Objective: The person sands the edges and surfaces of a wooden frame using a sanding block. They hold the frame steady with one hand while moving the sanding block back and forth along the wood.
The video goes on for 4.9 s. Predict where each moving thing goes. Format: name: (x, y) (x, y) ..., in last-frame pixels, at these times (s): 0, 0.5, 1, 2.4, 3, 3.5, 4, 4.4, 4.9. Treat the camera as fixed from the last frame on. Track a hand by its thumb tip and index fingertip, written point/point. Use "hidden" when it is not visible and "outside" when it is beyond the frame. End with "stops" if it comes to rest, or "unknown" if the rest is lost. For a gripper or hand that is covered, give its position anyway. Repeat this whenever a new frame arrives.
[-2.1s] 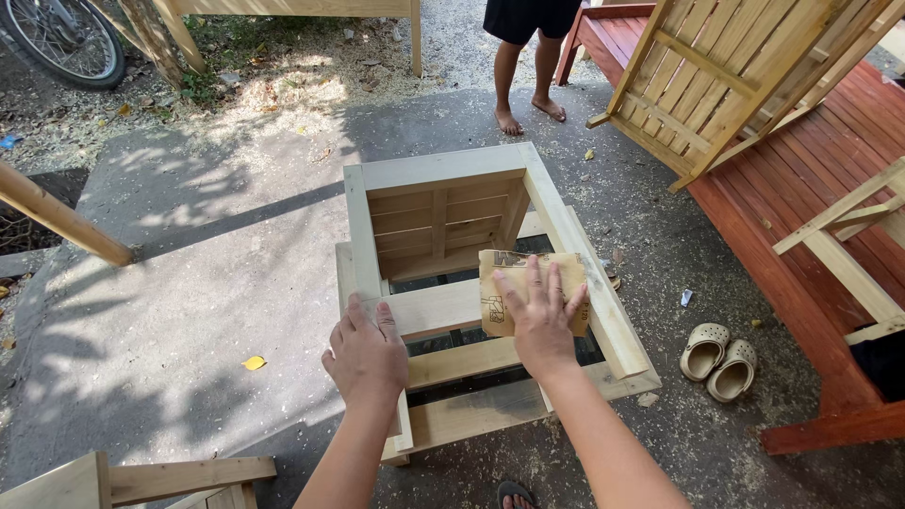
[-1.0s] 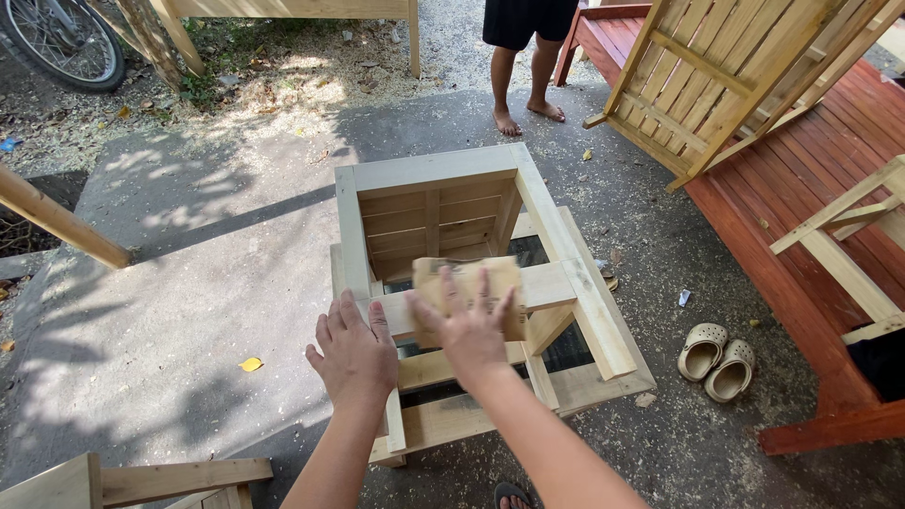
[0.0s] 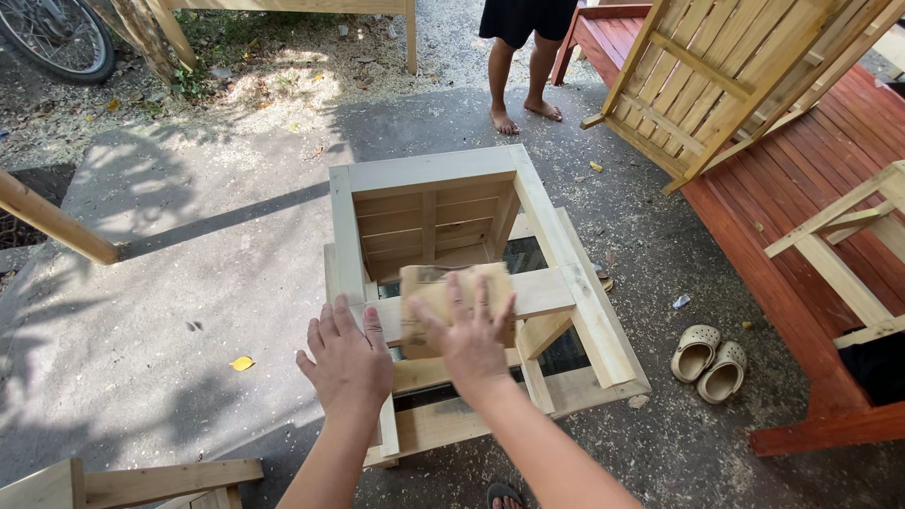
sandpaper sheet with tan backing: (455, 305) (434, 307) (434, 312) (399, 320) (438, 330) (426, 328) (430, 322) (455, 312) (481, 308)
left hand: (370, 314)/(337, 299) (370, 311)/(336, 295) (370, 311)/(335, 297) (350, 310)/(326, 297) (343, 305)/(324, 296) (356, 296)/(341, 287) (352, 292)/(336, 283) (349, 292)/(329, 281) (348, 294)/(323, 277)
right hand: (451, 336)/(411, 300) (433, 334)/(386, 308) (423, 344)/(380, 307) (425, 331)/(390, 302) (452, 340)/(397, 307) (448, 340)/(407, 304) (463, 326)/(429, 309) (491, 320)/(453, 301) (515, 314)/(472, 294)

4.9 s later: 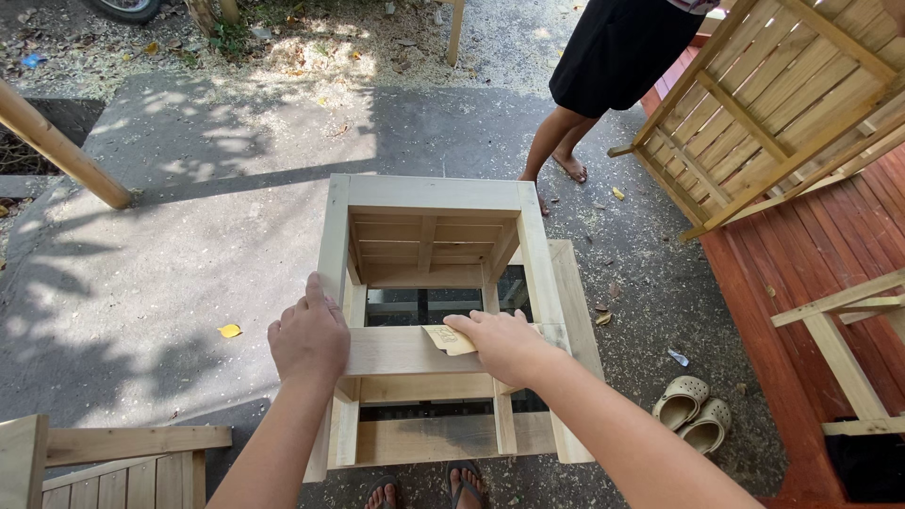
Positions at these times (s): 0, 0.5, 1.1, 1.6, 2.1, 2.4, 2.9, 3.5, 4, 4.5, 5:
sandpaper sheet with tan backing: (458, 338) (483, 339) (466, 336) (470, 343) (469, 345) (378, 354) (383, 351) (387, 342) (388, 347) (381, 345) (400, 345)
left hand: (328, 300)/(308, 277) (334, 309)/(307, 279) (339, 309)/(310, 283) (338, 306)/(311, 280) (324, 306)/(309, 290) (321, 304)/(309, 288) (321, 304)/(313, 291) (321, 303)/(310, 293) (319, 305)/(310, 298) stops
right hand: (490, 352)/(452, 322) (498, 356)/(455, 319) (500, 347)/(458, 326) (515, 361)/(454, 324) (497, 363)/(440, 325) (374, 378)/(348, 333) (366, 378)/(351, 327) (389, 361)/(387, 337) (386, 361)/(366, 328) (379, 359)/(358, 328) (405, 359)/(393, 339)

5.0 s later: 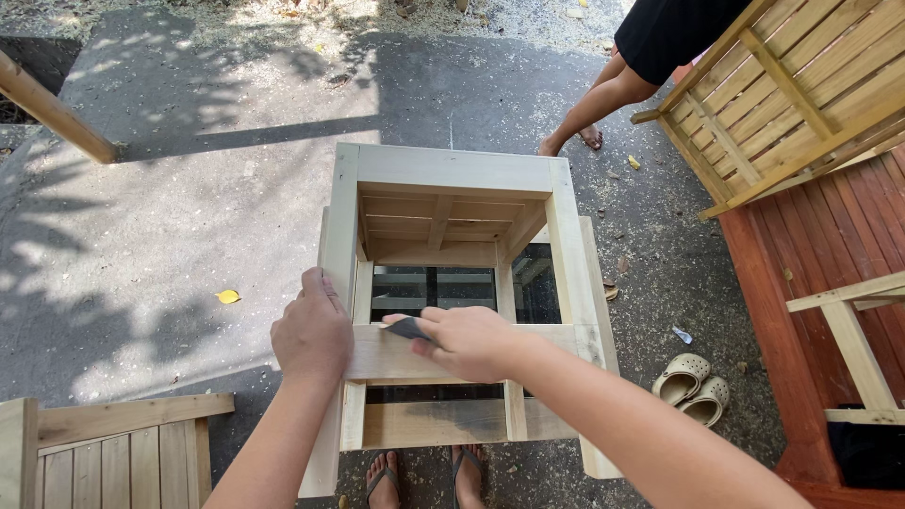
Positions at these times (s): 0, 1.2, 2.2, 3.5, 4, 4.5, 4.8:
sandpaper sheet with tan backing: (412, 329) (486, 334) (491, 327) (420, 332) (671, 337) (573, 284) (573, 371)
left hand: (328, 283)/(319, 277) (326, 280)/(319, 279) (321, 277)/(316, 276) (329, 263)/(321, 248) (421, 310)/(403, 312) (470, 307)/(449, 310) (460, 299)/(442, 301)
right hand: (417, 345)/(404, 323) (476, 348)/(443, 315) (485, 338)/(457, 309) (422, 366)/(374, 334) (671, 356)/(691, 297) (524, 297)/(532, 255) (540, 385)/(560, 326)

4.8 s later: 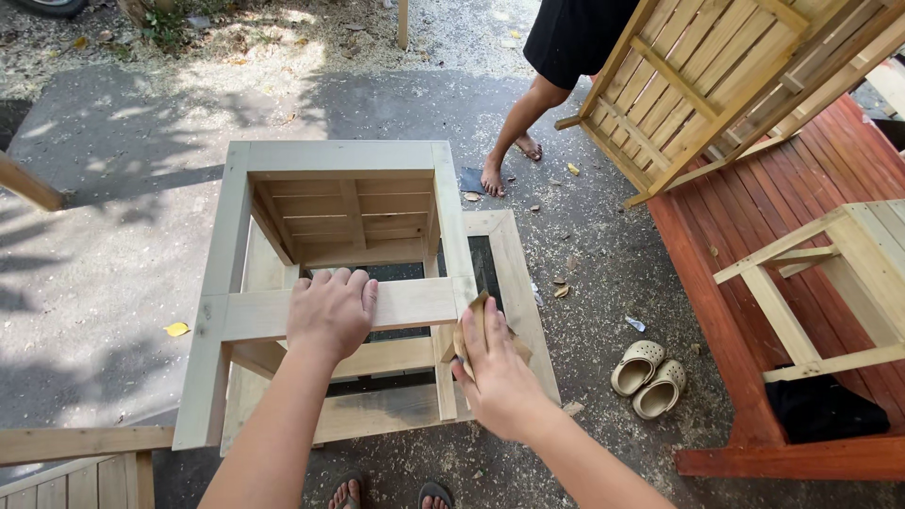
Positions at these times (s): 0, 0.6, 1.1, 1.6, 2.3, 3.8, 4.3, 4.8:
sandpaper sheet with tan backing: (485, 339) (497, 360) (522, 385) (516, 371) (469, 270) (484, 333) (509, 360) (510, 356)
left hand: (373, 284)/(361, 290) (381, 289)/(364, 266) (390, 288)/(377, 263) (388, 290)/(377, 264) (387, 281)/(369, 283) (389, 282)/(372, 298) stops
right hand: (454, 356)/(471, 300) (455, 360)/(475, 299) (473, 389)/(485, 324) (471, 384)/(482, 329) (442, 269)/(463, 231) (459, 331)/(476, 284) (467, 382)/(478, 326) (465, 375)/(477, 319)

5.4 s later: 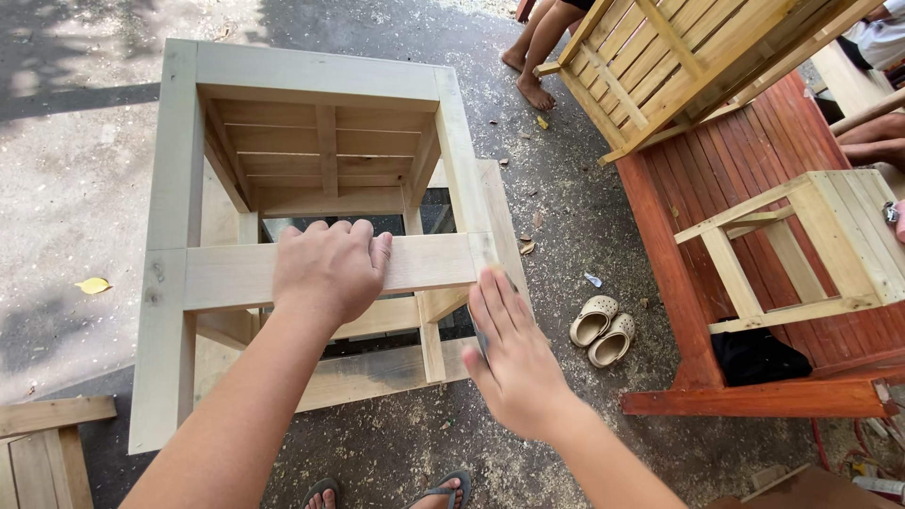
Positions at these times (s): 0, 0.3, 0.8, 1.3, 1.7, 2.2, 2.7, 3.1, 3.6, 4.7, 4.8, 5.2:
sandpaper sheet with tan backing: (502, 325) (467, 198) (488, 254) (502, 293) (497, 270) (486, 242) (489, 229) (480, 209) (508, 359) (507, 349) (518, 368) (521, 377)
left hand: (385, 235)/(359, 253) (382, 240)/(357, 257) (384, 238)/(358, 255) (385, 237)/(360, 249) (387, 239)/(361, 254) (387, 238)/(361, 253) (391, 242)/(368, 257) (390, 239)/(364, 254) (382, 230)/(357, 241) (356, 235)/(328, 242) stops
right hand: (474, 350)/(484, 292) (440, 194)/(459, 155) (468, 270)/(470, 229) (473, 288)/(472, 248) (469, 275)/(470, 237) (467, 262)/(472, 230) (458, 244)/(478, 202) (446, 222)/(471, 182) (475, 346)/(487, 277) (485, 325)/(500, 270) (486, 346)/(499, 287) (490, 350)/(504, 291)

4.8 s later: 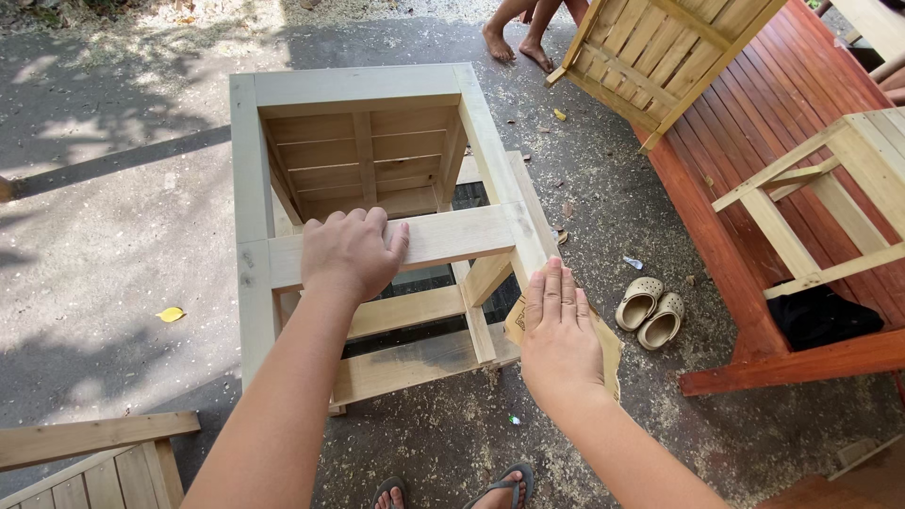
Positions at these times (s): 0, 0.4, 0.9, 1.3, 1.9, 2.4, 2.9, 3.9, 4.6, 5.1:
sandpaper sheet with tan backing: (566, 336) (570, 344) (560, 321) (554, 306) (561, 330) (564, 324) (560, 307) (541, 293) (485, 274) (479, 327)
left hand: (401, 224)/(376, 236) (401, 224)/(376, 236) (401, 223)/(376, 231) (402, 227)/(375, 239) (400, 229)/(374, 241) (400, 230)/(373, 240) (402, 228)/(377, 236) (400, 225)/(374, 233) (457, 254)/(455, 240) (459, 306)/(474, 311)
right hand: (531, 319)/(537, 261) (535, 321)/(542, 263) (528, 311)/(541, 255) (530, 305)/(541, 246) (550, 267)/(522, 271) (537, 253)/(543, 251) (528, 309)/(532, 251) (518, 288)/(551, 243) (520, 224)/(491, 228) (479, 237)/(484, 206)

